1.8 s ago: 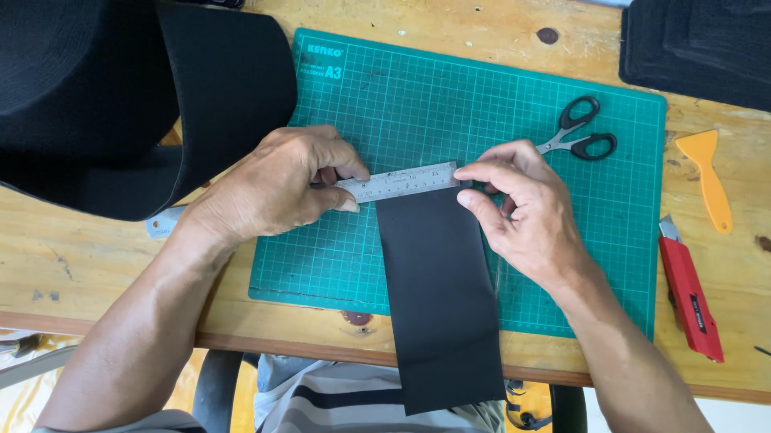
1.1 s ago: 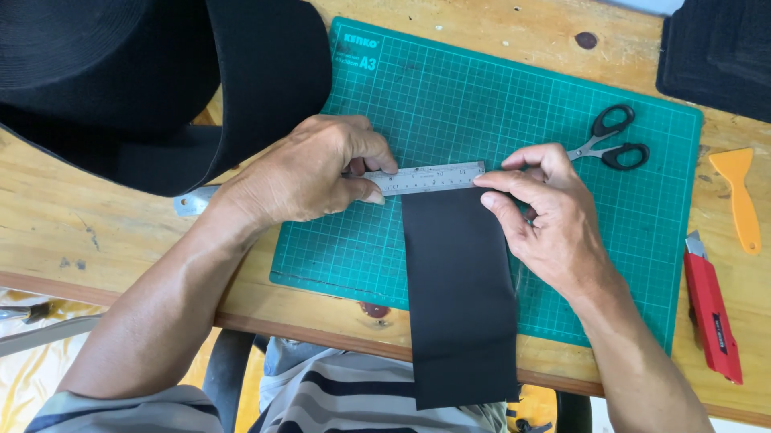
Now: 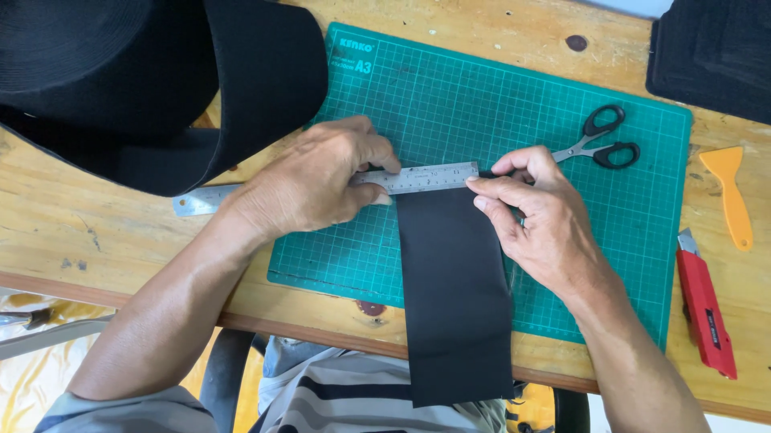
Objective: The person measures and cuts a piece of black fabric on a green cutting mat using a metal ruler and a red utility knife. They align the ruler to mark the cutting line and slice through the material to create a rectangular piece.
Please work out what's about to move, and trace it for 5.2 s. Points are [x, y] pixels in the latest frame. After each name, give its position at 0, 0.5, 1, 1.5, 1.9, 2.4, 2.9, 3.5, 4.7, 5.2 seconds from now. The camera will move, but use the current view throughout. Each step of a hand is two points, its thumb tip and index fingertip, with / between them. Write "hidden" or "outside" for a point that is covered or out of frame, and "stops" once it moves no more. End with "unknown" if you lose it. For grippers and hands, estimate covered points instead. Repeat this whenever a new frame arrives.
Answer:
metal ruler: [325, 189] [325, 190] [322, 190] [322, 188] [320, 191] [321, 189] [324, 187] [340, 184] stops
red utility knife: [705, 307] [705, 307] [701, 306] [683, 226] [683, 106] [743, 80] [676, 32] [549, 68] [532, 74] [528, 76]
left hand: [383, 198]/[393, 179] [426, 188]/[453, 190] [414, 187]/[448, 192] [425, 189]/[457, 184] [425, 190]/[452, 194] [432, 186]/[450, 193] [425, 192]/[460, 191] [431, 206]/[468, 187] [433, 215]/[478, 190] [436, 213]/[478, 190]
right hand: [482, 195]/[470, 181] [488, 199]/[475, 180] [669, 284]/[696, 274] [707, 187]/[688, 162] [681, 124]/[672, 59] [684, 68]/[638, 79] [580, 66]/[580, 49] [497, 126]/[499, 47] [488, 142]/[480, 70] [485, 144]/[476, 85]

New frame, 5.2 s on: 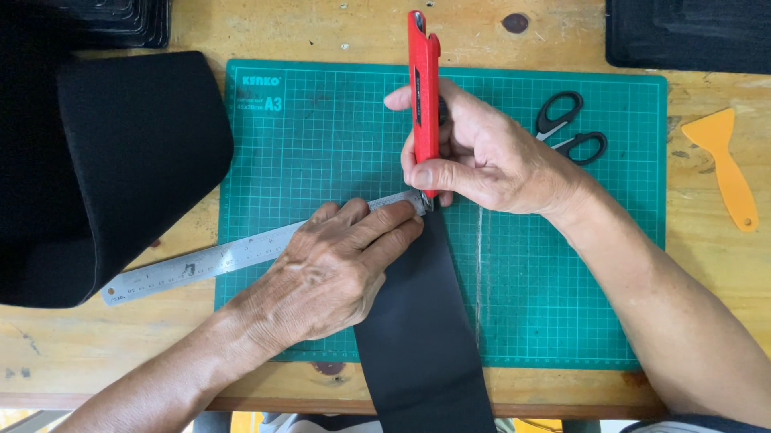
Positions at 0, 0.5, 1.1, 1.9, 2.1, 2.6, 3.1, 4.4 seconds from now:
red utility knife: [424, 106] [423, 105] [417, 103] [422, 105] [419, 107] [416, 111] [408, 113] [419, 110]
right hand: [410, 177]/[390, 107] [410, 179]/[398, 125] [402, 175]/[390, 117] [411, 178]/[386, 111] [409, 181]/[384, 115] [408, 186]/[384, 119] [404, 191]/[383, 126] [409, 185]/[389, 118]

